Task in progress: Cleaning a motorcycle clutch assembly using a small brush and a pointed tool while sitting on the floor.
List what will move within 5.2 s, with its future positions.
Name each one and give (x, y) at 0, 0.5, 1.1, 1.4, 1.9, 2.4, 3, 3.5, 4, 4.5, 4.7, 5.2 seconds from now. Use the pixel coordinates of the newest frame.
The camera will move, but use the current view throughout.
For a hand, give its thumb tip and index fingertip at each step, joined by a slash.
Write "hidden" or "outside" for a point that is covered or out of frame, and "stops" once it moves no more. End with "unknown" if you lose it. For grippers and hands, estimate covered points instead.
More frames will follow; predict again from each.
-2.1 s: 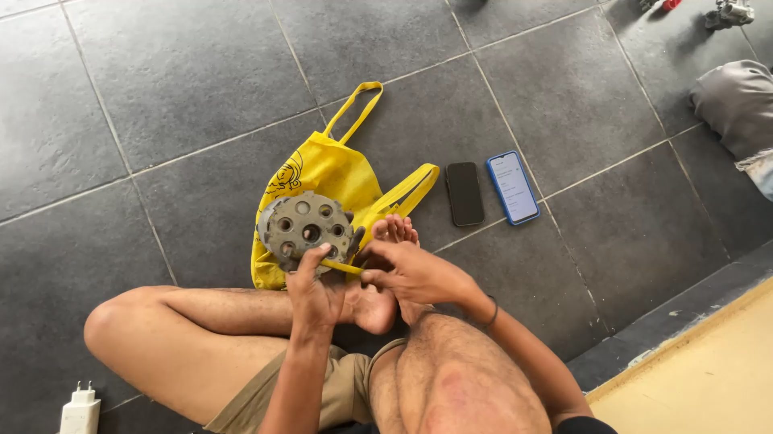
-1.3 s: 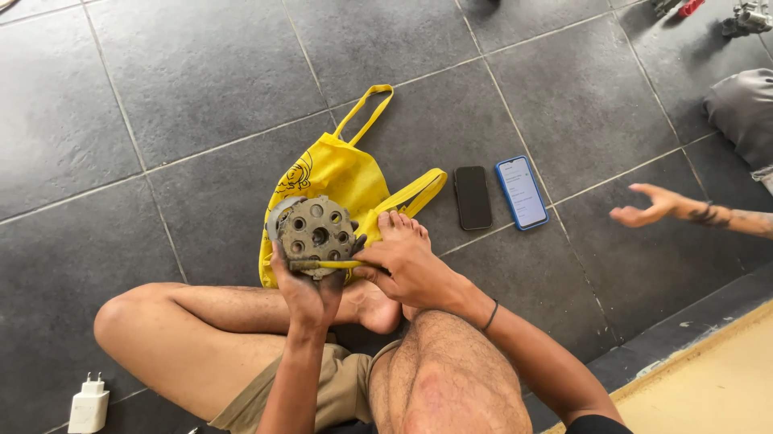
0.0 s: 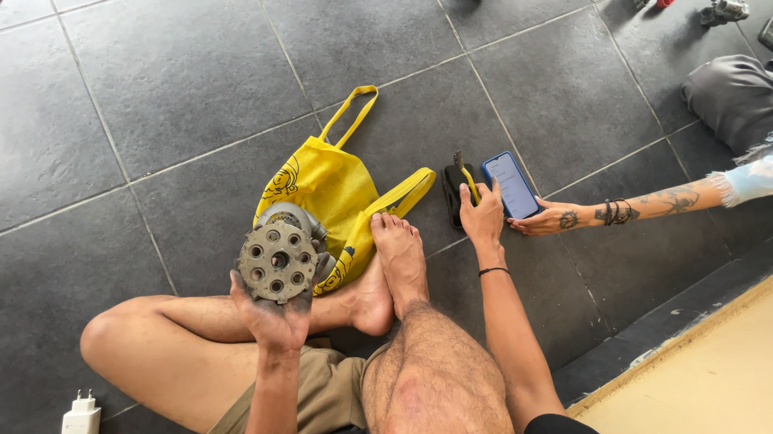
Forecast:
round metal clutch assembly with holes: (279, 259) (276, 260) (272, 265) (270, 263) (269, 265) (268, 265) (270, 264) (268, 265) (265, 266) (266, 267) (269, 265) (300, 248)
small yellow-handled brush: (469, 181) (477, 178) (482, 187) (465, 174) (463, 174) (463, 173) (461, 181) (479, 185) (490, 190) (478, 202) (474, 196) (314, 260)
left hand: (226, 270)/(253, 248) (220, 271)/(250, 246) (215, 275)/(248, 245) (226, 278)/(246, 242) (225, 279)/(243, 240) (225, 278)/(245, 240) (227, 278)/(247, 242) (224, 278)/(244, 240) (222, 278)/(239, 237) (223, 279)/(242, 239) (226, 278)/(245, 240) (255, 248)/(283, 226)
right hand: (464, 185)/(471, 186) (469, 183)/(479, 182) (473, 195)/(484, 194) (456, 183)/(470, 180) (456, 183)/(468, 181) (455, 182)/(467, 179) (453, 192)/(465, 189) (472, 195)/(485, 193) (483, 197)/(494, 198) (473, 213)/(485, 222) (465, 202)/(478, 210) (329, 263)/(345, 252)

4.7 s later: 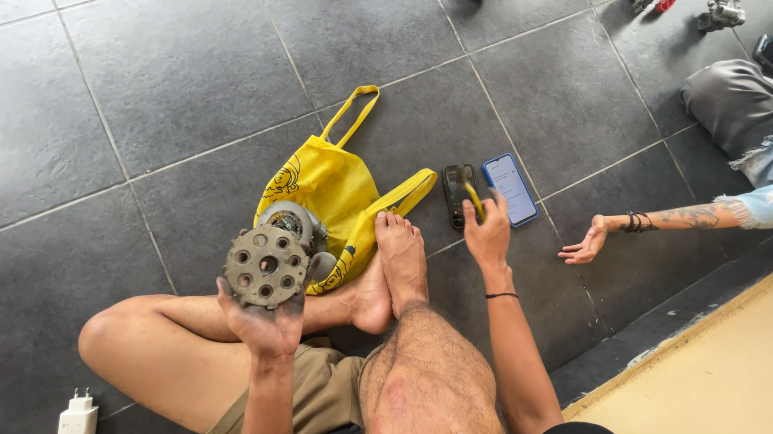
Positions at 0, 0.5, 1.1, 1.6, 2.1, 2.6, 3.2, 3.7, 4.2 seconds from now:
round metal clutch assembly with holes: (267, 265) (299, 248) (293, 253) (280, 252) (278, 253) (272, 255) (288, 252) (306, 257) (305, 249)
small yellow-handled brush: (473, 198) (313, 261) (309, 272) (322, 269) (318, 261) (319, 272) (314, 271) (334, 265) (332, 253)
left hand: (223, 278)/(243, 240) (253, 248)/(281, 226) (247, 255)/(277, 236) (232, 260)/(260, 230) (228, 266)/(256, 238) (217, 270)/(245, 238) (283, 252)/(283, 236) (284, 252)/(298, 240) (325, 257)/(304, 241)
right hand: (464, 203)/(476, 212) (328, 264)/(345, 253) (324, 271)/(348, 268) (328, 271)/(354, 247) (334, 263)/(352, 257) (325, 271)/(354, 250) (330, 271)/(350, 284) (364, 271)/(357, 268) (357, 267)/(364, 267)

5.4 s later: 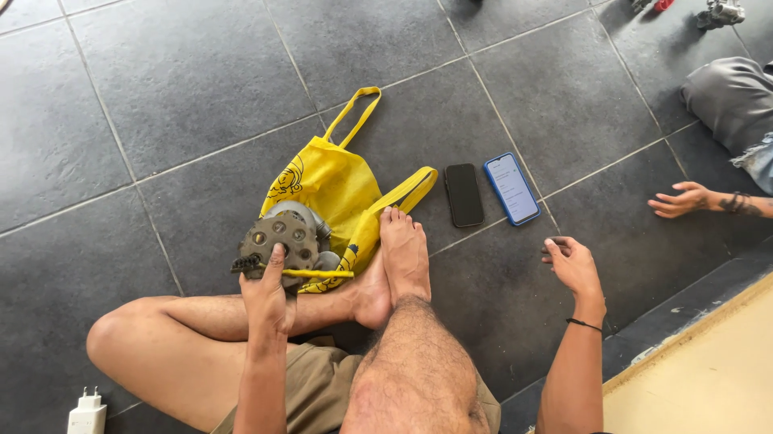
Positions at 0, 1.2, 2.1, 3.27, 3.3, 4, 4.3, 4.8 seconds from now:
round metal clutch assembly with holes: (280, 248) (327, 223) (335, 222) (282, 241) stops
small yellow-handled brush: (294, 271) (337, 251) (353, 220) (555, 191) (554, 191) (553, 190) (556, 182) (559, 167)
left hand: (280, 240)/(267, 239) (336, 211)/(310, 222) (285, 225)/(314, 205) (221, 256)/(249, 228) (221, 258)/(248, 229) (322, 220)/(354, 215) (258, 239)/(290, 221) (218, 259)/(250, 230)
right hand: (548, 243)/(550, 242) (370, 268)/(373, 235) (384, 235)/(376, 232) (525, 213)/(549, 209) (525, 214)/(549, 209) (519, 212)/(548, 209) (521, 200)/(550, 200) (519, 186)/(555, 186)

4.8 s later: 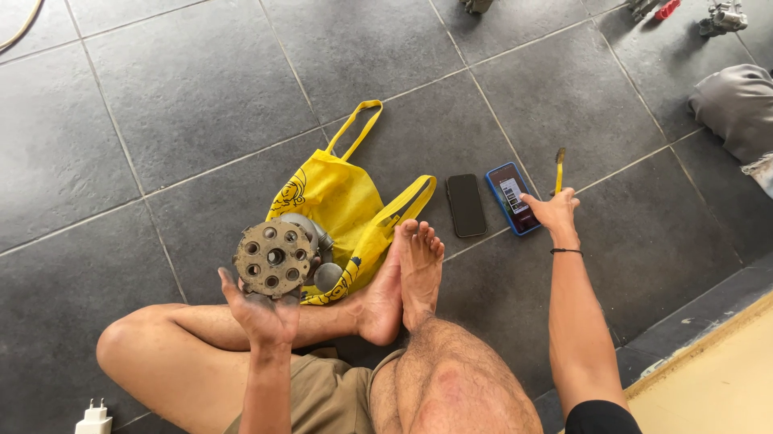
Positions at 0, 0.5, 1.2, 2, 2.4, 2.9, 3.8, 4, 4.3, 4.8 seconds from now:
round metal clutch assembly with holes: (275, 257) (258, 264) (261, 263) (298, 238) (304, 232) (276, 257) stops
small yellow-handled brush: (559, 176) (553, 177) (556, 188) (377, 229) (311, 250) (525, 169) (496, 182) stops
left hand: (217, 272)/(249, 243) (388, 230)/(413, 237) (201, 285)/(231, 254) (245, 243)/(271, 221) (258, 236)/(286, 219) (225, 259)/(256, 241) stops
right hand: (520, 196)/(557, 196) (514, 198)/(550, 196) (516, 210)/(550, 207) (395, 245)/(387, 234) (341, 259)/(334, 253) (504, 194)/(536, 178) (489, 203)/(517, 169) stops

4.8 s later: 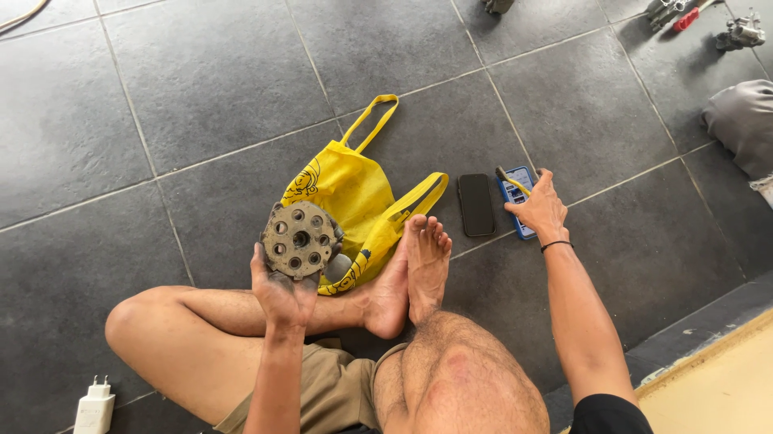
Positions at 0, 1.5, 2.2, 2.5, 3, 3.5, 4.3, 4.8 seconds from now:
round metal clutch assembly with holes: (300, 240) (355, 192) (359, 193) (355, 203) (384, 215) (385, 223) (382, 227) (374, 226)
small yellow-handled brush: (517, 184) (361, 178) (369, 164) (376, 180) (409, 194) (417, 183) (400, 196) (388, 201)
left hand: (252, 242)/(277, 226) (315, 184)/(348, 175) (322, 187)/(356, 176) (316, 194)/(348, 185) (386, 227)/(386, 198) (371, 220)/(379, 202) (379, 230)/(387, 227) (365, 230)/(372, 224)
right hand: (509, 204)/(540, 173) (386, 193)/(380, 189) (396, 189)/(379, 164) (390, 193)/(391, 180) (392, 201)/(420, 200) (407, 194)/(409, 186) (369, 212)/(399, 195) (358, 216)/(386, 200)

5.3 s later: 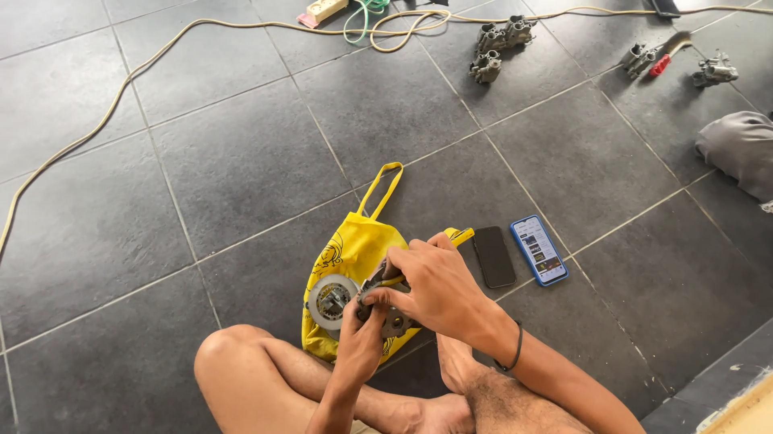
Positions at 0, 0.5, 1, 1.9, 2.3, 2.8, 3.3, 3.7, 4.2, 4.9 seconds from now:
small yellow-handled brush: (393, 281) (387, 288) (383, 282) (385, 279) (381, 293) (384, 294) (386, 292) stops
left hand: (380, 303)/(385, 295) (380, 303)/(386, 296) (376, 307)/(373, 291) (381, 307)/(382, 296) (379, 314)/(369, 293) (386, 316)/(386, 299) (383, 314)/(381, 297) (383, 314)/(380, 298) (380, 312)/(369, 292) (379, 311)/(378, 292)
right hand: (368, 299)/(393, 283) (358, 309)/(386, 291) (360, 304)/(387, 288) (360, 298)/(386, 279) (360, 315)/(384, 296) (363, 319)/(387, 297) (364, 315)/(387, 296) (361, 316)/(388, 294) (365, 305)/(390, 284) (365, 308)/(388, 290)

